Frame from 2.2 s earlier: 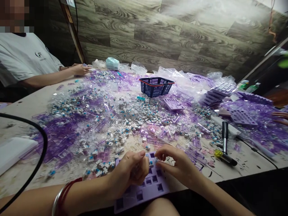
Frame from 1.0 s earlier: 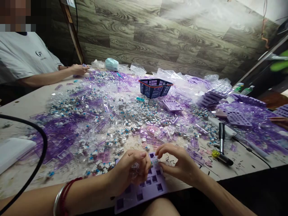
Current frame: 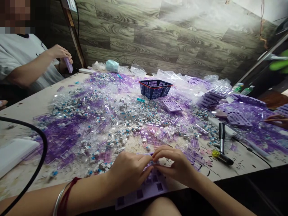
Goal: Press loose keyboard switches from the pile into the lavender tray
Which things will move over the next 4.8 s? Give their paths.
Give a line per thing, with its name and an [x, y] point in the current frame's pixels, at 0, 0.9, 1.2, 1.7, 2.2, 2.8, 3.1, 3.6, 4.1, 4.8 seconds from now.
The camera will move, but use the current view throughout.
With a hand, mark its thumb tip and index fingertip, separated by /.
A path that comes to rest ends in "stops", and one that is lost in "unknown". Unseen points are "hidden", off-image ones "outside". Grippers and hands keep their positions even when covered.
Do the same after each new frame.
left hand: [151, 166]/[151, 162] [151, 174]/[153, 172] [157, 168]/[156, 172] [157, 170]/[152, 169] [155, 166]/[151, 163] [152, 164]/[150, 160] [151, 163]/[149, 161] [153, 163]/[150, 160] [146, 164]/[144, 169] [146, 164]/[145, 169]
right hand: [154, 165]/[154, 164] [149, 171]/[141, 168] [154, 164]/[148, 161] [161, 164]/[157, 160] [159, 166]/[156, 164] [156, 164]/[154, 161] [156, 164]/[155, 163] [155, 162]/[154, 162] [158, 163]/[161, 169] [157, 163]/[162, 168]

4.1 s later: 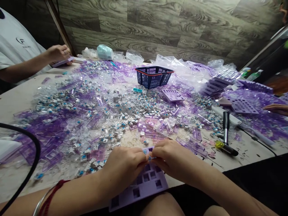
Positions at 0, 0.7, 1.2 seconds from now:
left hand: [144, 160]/[141, 165] [143, 160]/[142, 166] [148, 139]/[150, 151]
right hand: [156, 158]/[159, 165] [156, 158]/[161, 163] [153, 162]/[146, 156]

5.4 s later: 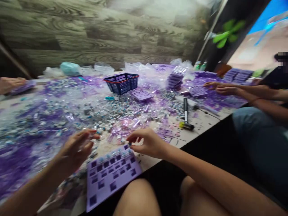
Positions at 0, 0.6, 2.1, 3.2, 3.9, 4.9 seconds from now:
right hand: [131, 145]/[126, 142] [118, 158]/[118, 162] [118, 154]/[116, 157] [119, 156]/[117, 158] [118, 157]/[118, 159] [118, 156]/[119, 159]

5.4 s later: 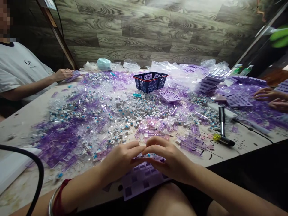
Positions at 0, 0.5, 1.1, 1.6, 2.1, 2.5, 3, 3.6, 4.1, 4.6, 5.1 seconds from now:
left hand: [148, 158]/[146, 154] [147, 160]/[152, 138] [147, 157]/[148, 152] [148, 156]/[148, 153] [149, 157]/[148, 154] [149, 157]/[148, 152] [148, 155]/[145, 159] [148, 159]/[145, 167] [144, 163]/[143, 169] [147, 161]/[146, 150] [148, 159]/[139, 154]
right hand: [148, 158]/[141, 156] [145, 159]/[144, 157] [152, 158]/[151, 158] [153, 157]/[151, 157] [153, 158]/[150, 158] [152, 156]/[150, 156] [152, 156]/[151, 162] [149, 155]/[156, 166] [149, 156]/[155, 165] [157, 149]/[152, 149] [150, 158]/[149, 143]

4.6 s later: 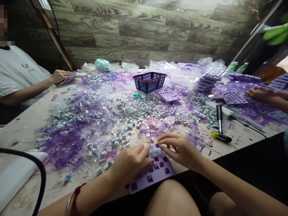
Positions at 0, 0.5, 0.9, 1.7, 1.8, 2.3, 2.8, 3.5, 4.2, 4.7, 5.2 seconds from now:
lavender tray with square holes: [148, 168] [150, 171] [152, 173] [154, 173] [155, 171] [155, 172] [151, 177] [158, 170] [157, 170] [153, 166] [153, 164]
left hand: [150, 159]/[149, 149] [152, 158]/[143, 154] [156, 166]/[147, 156] [159, 175]/[152, 158] [159, 174]/[154, 159] [156, 163]/[149, 145] [156, 166]/[134, 161] [146, 148]/[140, 156] [137, 150]/[140, 154] [146, 152]/[134, 151] [146, 148]/[134, 151]
right hand: [160, 148]/[155, 148] [154, 157]/[152, 143] [154, 166]/[151, 147] [157, 169]/[158, 151] [158, 169]/[160, 151] [160, 162]/[161, 151] [159, 164]/[161, 154] [168, 150]/[166, 141] unknown

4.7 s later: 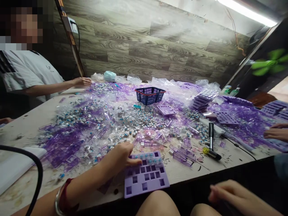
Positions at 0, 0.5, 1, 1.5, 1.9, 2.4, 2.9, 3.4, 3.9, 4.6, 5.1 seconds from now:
lavender tray with square holes: [144, 173] [144, 170] [153, 184] [147, 171] [148, 173] [147, 172] stops
clear keyboard switch with blue stem: hidden hidden hidden hidden hidden [148, 149] [148, 160] [147, 161] [144, 159] [144, 158] [146, 160]
left hand: [139, 159]/[128, 156] [139, 155]/[129, 156] [148, 171]/[132, 170] [140, 159]/[132, 160] [140, 161]/[134, 160] [140, 161]/[132, 160] [140, 158]/[133, 157] [132, 157]/[133, 157] [139, 151]/[144, 146] [142, 158]/[149, 148] [143, 162]/[149, 150]
right hand: [208, 184]/[211, 199] [151, 163]/[148, 140] [162, 186]/[152, 162] [149, 149]/[146, 148] [143, 149]/[143, 151] [146, 150]/[147, 148] [152, 162]/[150, 161] [149, 161]/[147, 162] [148, 159]/[146, 160] [148, 157]/[145, 154] [150, 159]/[148, 157]

